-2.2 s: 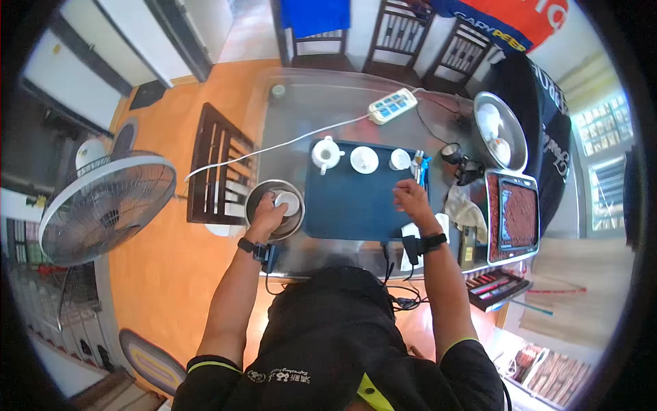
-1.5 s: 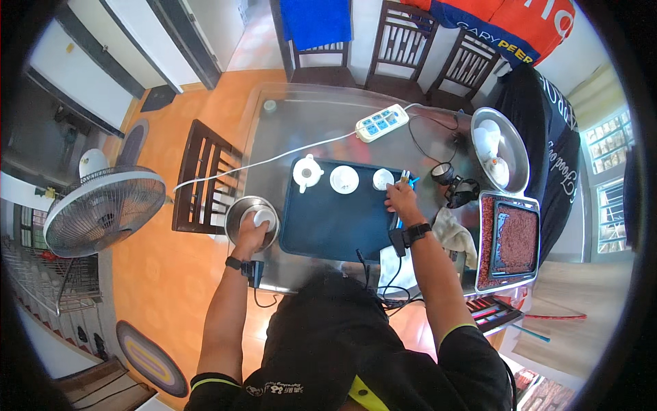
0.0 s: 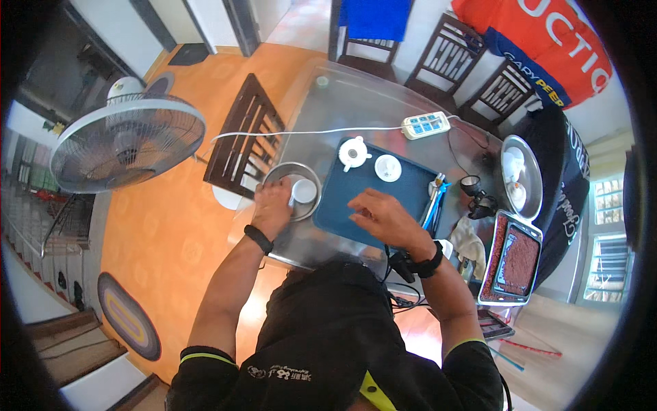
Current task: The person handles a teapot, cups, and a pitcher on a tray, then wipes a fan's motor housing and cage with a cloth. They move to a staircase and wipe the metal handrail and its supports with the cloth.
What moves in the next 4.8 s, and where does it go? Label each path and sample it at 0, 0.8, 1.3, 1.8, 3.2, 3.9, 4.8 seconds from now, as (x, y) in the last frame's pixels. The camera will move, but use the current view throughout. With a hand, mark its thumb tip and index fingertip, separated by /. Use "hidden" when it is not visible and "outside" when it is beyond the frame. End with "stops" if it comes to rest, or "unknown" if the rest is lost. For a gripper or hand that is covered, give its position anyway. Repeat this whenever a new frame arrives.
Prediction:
white ceramic pitcher: (353, 153) (353, 153) (353, 153) (353, 153) (351, 199) stops
white ceramic teapot: (387, 169) (387, 169) (387, 169) (387, 169) (378, 207) (380, 201) (379, 207)
white teapot lid: (387, 166) (387, 166) (387, 166) (387, 166) (379, 204) (359, 210) (355, 198)
left hand: (288, 209)/(285, 187) (300, 213)/(286, 190) (351, 190)/(342, 175) (345, 167)/(344, 170) (344, 217)/(337, 215) (365, 225)/(352, 198) (353, 213)/(353, 186)
right hand: (355, 218)/(355, 208) (382, 210)/(382, 202) (393, 191)/(397, 191) (393, 179)/(390, 186) (379, 215)/(386, 202) (369, 210)/(364, 207) (386, 213)/(387, 213)

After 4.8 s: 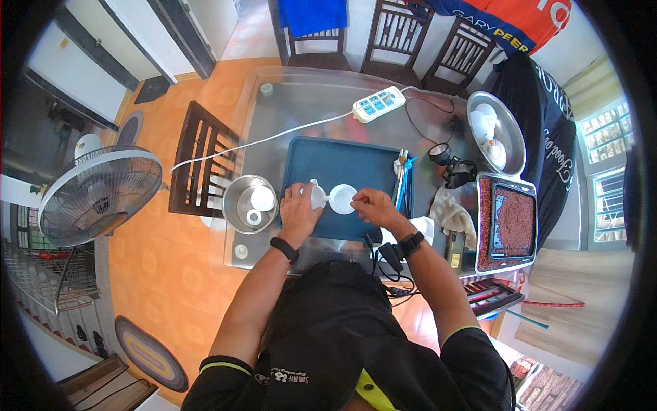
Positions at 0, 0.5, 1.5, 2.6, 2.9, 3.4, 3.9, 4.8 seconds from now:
white ceramic teapot: (343, 199) (348, 202) (344, 199) (345, 199) (344, 198) (346, 196) (345, 196) (310, 203)
white teapot lid: (317, 195) (347, 197) (342, 196) (344, 196) (343, 197) (346, 193) (346, 193) (308, 199)
left hand: (319, 210)/(313, 184) (346, 214)/(342, 186) (348, 217)/(343, 202) (344, 219)/(340, 202) (344, 219)/(339, 201) (347, 206)/(339, 190) (338, 197)/(336, 186) (315, 228)/(310, 208)
right hand: (352, 203)/(355, 203) (363, 199)/(366, 197) (350, 200)/(360, 202) (350, 201)/(357, 204) (352, 192)/(359, 194) (358, 196)/(359, 197) (356, 197)/(356, 196) (323, 199)/(324, 198)

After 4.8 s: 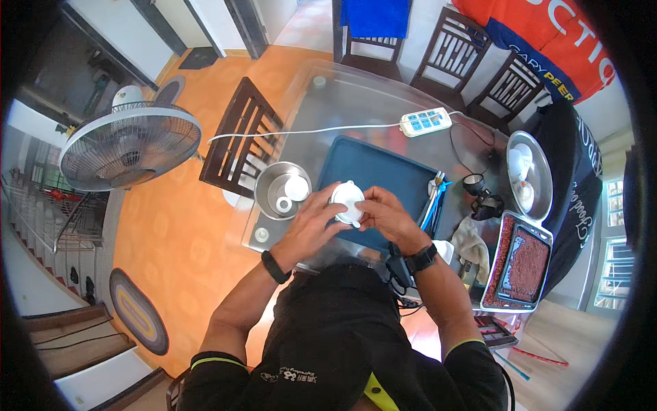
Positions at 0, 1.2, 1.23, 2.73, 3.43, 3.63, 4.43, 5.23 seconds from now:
white ceramic pitcher: (342, 196) (342, 196) (342, 196) (342, 196) (343, 197) (345, 198) (330, 199) (267, 190)
white ceramic teapot: (347, 203) (277, 181) (279, 182) (294, 185) stops
white teapot lid: (347, 199) (279, 178) (281, 178) hidden hidden hidden hidden hidden
left hand: (344, 229)/(345, 208) (270, 194)/(273, 189) (270, 193)/(274, 188) (302, 205)/(305, 198) (288, 196)/(287, 181) (290, 199)/(289, 182) (337, 233)/(325, 190) (273, 205)/(266, 173)
right hand: (358, 202)/(359, 201) (339, 212)/(339, 213) (340, 213)/(339, 214) (352, 220)/(356, 212) (350, 219)/(350, 205) (350, 220)/(349, 206) (345, 215)/(342, 213) (345, 221)/(343, 215)

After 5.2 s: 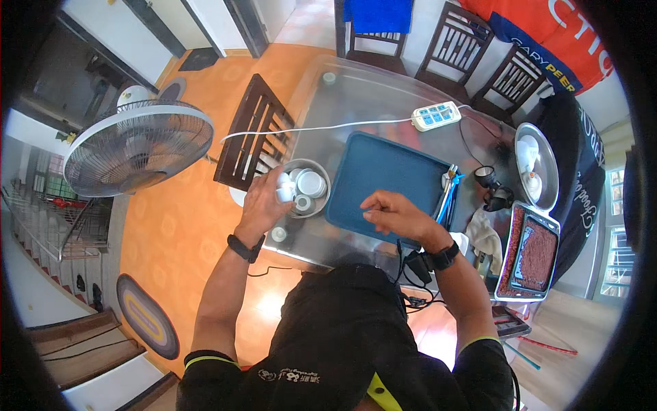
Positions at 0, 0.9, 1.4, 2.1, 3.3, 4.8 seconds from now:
white ceramic pitcher: (284, 188) (292, 190) (290, 189) (290, 191) (302, 172) (302, 172)
left hand: (291, 203)/(282, 170) (297, 206)/(289, 182) (295, 206)/(289, 179) (288, 207)/(290, 182) (278, 205)/(260, 188) (293, 200)/(295, 189)
right hand: (367, 216)/(364, 210) (374, 223)/(373, 218) (372, 223)/(371, 218) (373, 223)/(371, 218) (384, 221)/(385, 218) (441, 198)/(451, 200)

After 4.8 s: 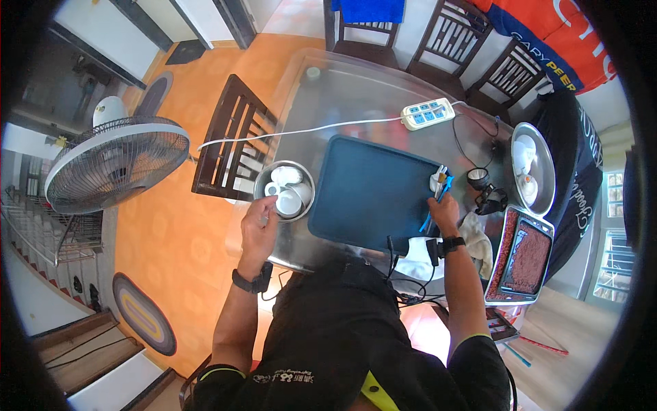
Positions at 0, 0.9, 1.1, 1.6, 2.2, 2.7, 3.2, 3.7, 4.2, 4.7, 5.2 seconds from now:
blue knotted straw: (440, 195) (373, 199) (363, 196) (344, 195) (315, 183) (311, 180) (308, 203) (308, 203) (332, 194) (352, 193) (345, 188)
small tea brush: (438, 183) (339, 183) (310, 189) (317, 196) (257, 163) (251, 169) (243, 188) (242, 174) (258, 171) (253, 176) (251, 176)
metal tongs: (441, 187) (348, 197) (324, 207) (310, 216) (253, 177) (250, 181) (246, 199) (245, 189) (258, 187) (254, 190) (253, 191)
left hand: (274, 209)/(275, 197) (349, 209)/(354, 203) (333, 208)/(336, 206) (333, 230)/(331, 213) (272, 183)/(265, 174) (266, 190)/(258, 186) (267, 207)/(256, 205) (264, 195)/(265, 195) (279, 194)/(277, 194) (277, 199)/(275, 199) (275, 199)/(273, 199)
right hand: (430, 199)/(441, 201) (366, 190)/(360, 205) (359, 194)/(354, 206) (340, 201)/(341, 199) (333, 184)/(339, 187) (323, 186)/(331, 181) (321, 181)/(327, 184) (325, 224)/(335, 193) (325, 227)/(334, 214) (343, 230)/(341, 221) (346, 223)/(346, 213)

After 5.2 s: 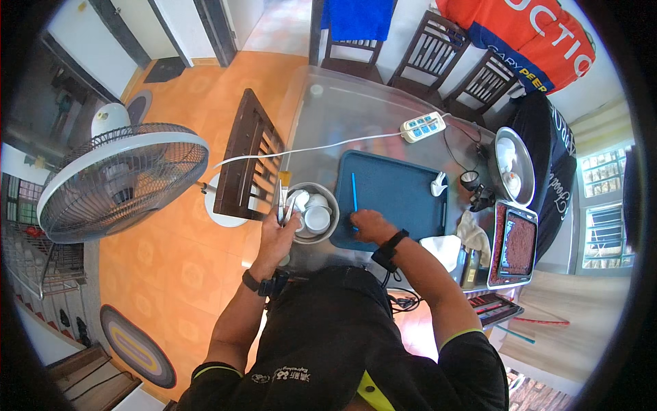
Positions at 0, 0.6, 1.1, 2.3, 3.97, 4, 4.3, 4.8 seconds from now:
blue knotted straw: (355, 200) (345, 191) (327, 183) (338, 196) stops
metal tongs: (288, 208) (287, 204) (287, 205) (330, 186) (326, 194) (326, 195) (326, 185) (323, 190)
left hand: (298, 215)/(296, 215) (285, 205)/(293, 211) (284, 208)/(291, 215) (282, 200)/(290, 207) (293, 205)/(302, 200) (289, 205)/(299, 201) (280, 204)/(292, 204) (289, 210)/(294, 203)
right hand: (358, 234)/(356, 225) (375, 193)/(377, 188) (336, 182)/(338, 175) (359, 171)/(357, 173) (347, 175)/(349, 176) (349, 174)/(351, 174) (344, 171)/(344, 169) (336, 190)/(336, 185)

